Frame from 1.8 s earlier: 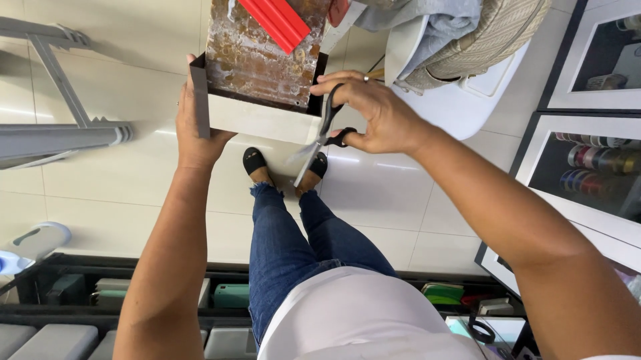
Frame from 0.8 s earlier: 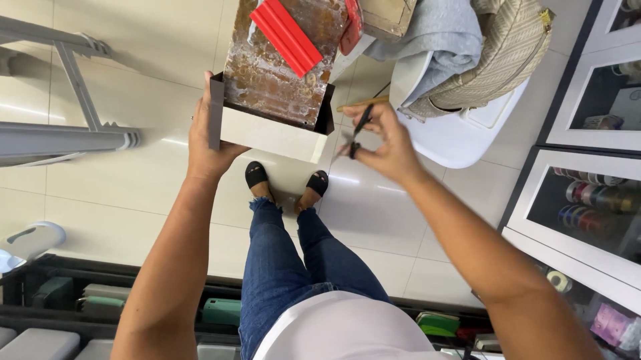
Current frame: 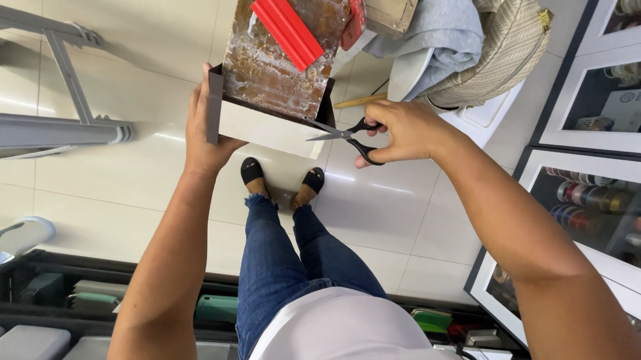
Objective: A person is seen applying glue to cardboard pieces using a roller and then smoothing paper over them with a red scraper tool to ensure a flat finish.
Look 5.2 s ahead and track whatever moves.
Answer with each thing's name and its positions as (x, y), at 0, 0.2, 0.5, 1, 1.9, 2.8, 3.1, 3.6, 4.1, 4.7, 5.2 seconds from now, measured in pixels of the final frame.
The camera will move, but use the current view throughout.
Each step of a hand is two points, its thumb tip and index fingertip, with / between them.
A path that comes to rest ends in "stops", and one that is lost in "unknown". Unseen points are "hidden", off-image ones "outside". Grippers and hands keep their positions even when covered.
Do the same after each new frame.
left hand: (260, 131)/(203, 69) (260, 129)/(202, 69) (258, 126)/(201, 69) (257, 127)/(201, 70) (279, 141)/(184, 86) (277, 138)/(206, 101) (277, 135)/(207, 102) (279, 133)/(209, 101) (277, 133)/(200, 93) (276, 134)/(200, 96) (272, 133)/(200, 101)
right hand: (362, 166)/(377, 131) (359, 166)/(377, 133) (356, 168)/(376, 133) (355, 166)/(379, 136) (357, 165)/(377, 136) (357, 170)/(378, 133) (354, 170)/(377, 135) (353, 165)/(379, 137) (353, 165)/(378, 141) (356, 171)/(381, 137) (355, 177)/(377, 138)

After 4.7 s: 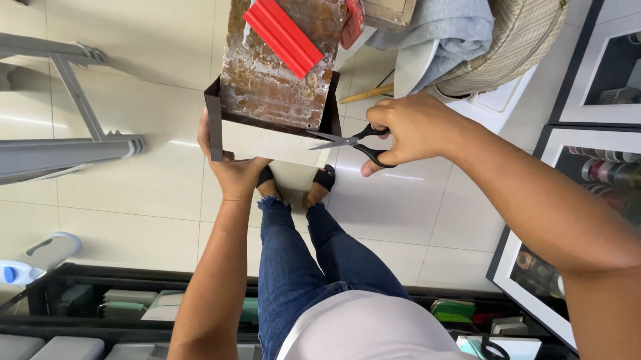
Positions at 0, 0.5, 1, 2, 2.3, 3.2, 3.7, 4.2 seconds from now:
black-handled scissors: (352, 141) (349, 144) (348, 145) (349, 145) (347, 144) (335, 140) (329, 141) (329, 141)
right hand: (367, 177)/(390, 139) (366, 183)/(385, 141) (362, 181)/(387, 143) (360, 168)/(387, 145) (358, 176)/(387, 146) (345, 177)/(374, 145) (341, 173)/(371, 143) (339, 170)/(371, 146)

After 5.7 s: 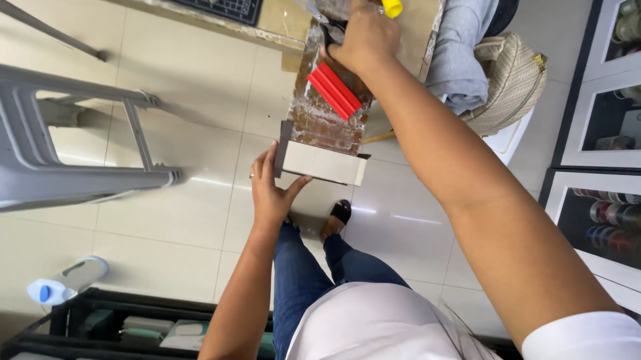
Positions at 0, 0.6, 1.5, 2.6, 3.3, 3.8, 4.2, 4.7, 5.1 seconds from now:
black-handled scissors: (325, 24) (323, 7) outside stops
glue roller with yellow handle: (391, 6) (391, 6) outside (324, 176) (296, 197) (296, 180) (292, 185) (289, 182) (287, 173)
left hand: (310, 178)/(275, 143) (291, 187)/(271, 137) (298, 176)/(272, 125) stops
right hand: (325, 48)/(360, 14) (325, 32)/(330, 27) outside (292, 209)/(295, 181) (265, 226)/(273, 199) (262, 213)/(273, 186) (262, 216)/(274, 192) (260, 210)/(274, 185) (259, 207)/(273, 182)

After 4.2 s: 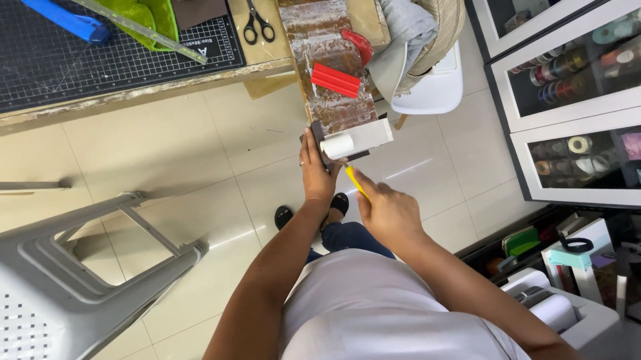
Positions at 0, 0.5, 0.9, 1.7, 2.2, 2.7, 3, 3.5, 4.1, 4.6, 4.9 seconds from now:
glue roller with yellow handle: (349, 170) (349, 167) (345, 160) (372, 172) (373, 140) (368, 155) (439, 134) (372, 145) outside outside outside
left hand: (345, 159)/(305, 129) (344, 159)/(306, 128) (342, 162)/(307, 129) (341, 163)/(308, 129) (346, 159)/(310, 130) (337, 164)/(309, 131) (345, 160)/(308, 131) (346, 160)/(310, 132) (351, 168)/(320, 144) (333, 159)/(323, 152) (344, 161)/(323, 153)
right hand: (361, 194)/(356, 172) (358, 190)/(354, 167) (356, 188)/(352, 165) (391, 189)/(378, 167) (406, 143)/(394, 137) (409, 153)/(397, 151) (471, 134)/(459, 132) (411, 142)/(400, 141) outside (346, 96)/(337, 72) (380, 114)/(376, 89)

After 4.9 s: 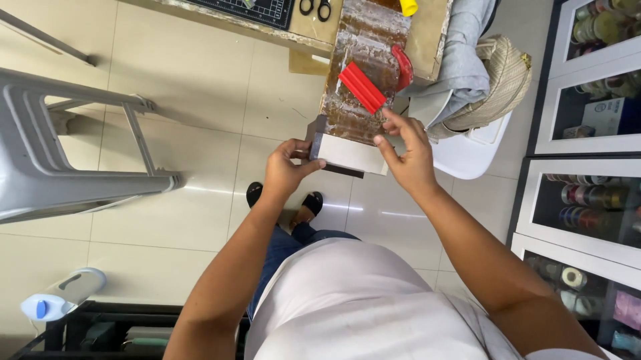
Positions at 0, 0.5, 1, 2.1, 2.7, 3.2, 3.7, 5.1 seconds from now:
left hand: (325, 164)/(311, 147) (315, 162)/(310, 137) (292, 161)/(292, 142) (299, 128)/(291, 112) outside outside outside outside
right hand: (377, 137)/(384, 111) (372, 158)/(378, 133) (340, 188)/(344, 172) (373, 177)/(402, 142) (320, 104)/(337, 70) outside outside outside

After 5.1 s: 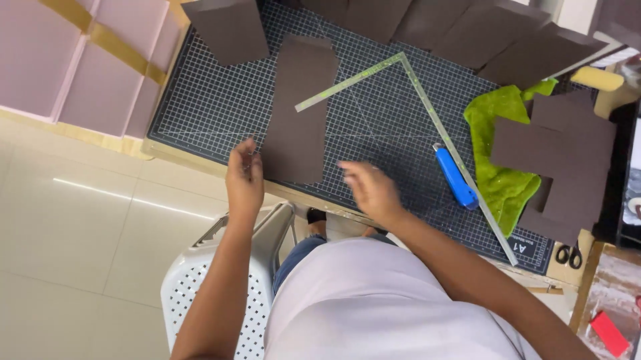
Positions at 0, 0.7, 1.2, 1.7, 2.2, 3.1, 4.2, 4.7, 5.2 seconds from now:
long brown paper strip: (299, 110) (296, 114) (389, 170) (571, 310) outside outside outside stops
left hand: (254, 159)/(250, 140) (231, 187)/(224, 172) (367, 219)/(368, 169) (506, 314)/(519, 305) outside outside/(612, 359) (598, 355)/(603, 355) stops
right hand: (346, 177)/(340, 164) (307, 188)/(289, 176) (449, 180)/(475, 145) outside outside outside outside stops

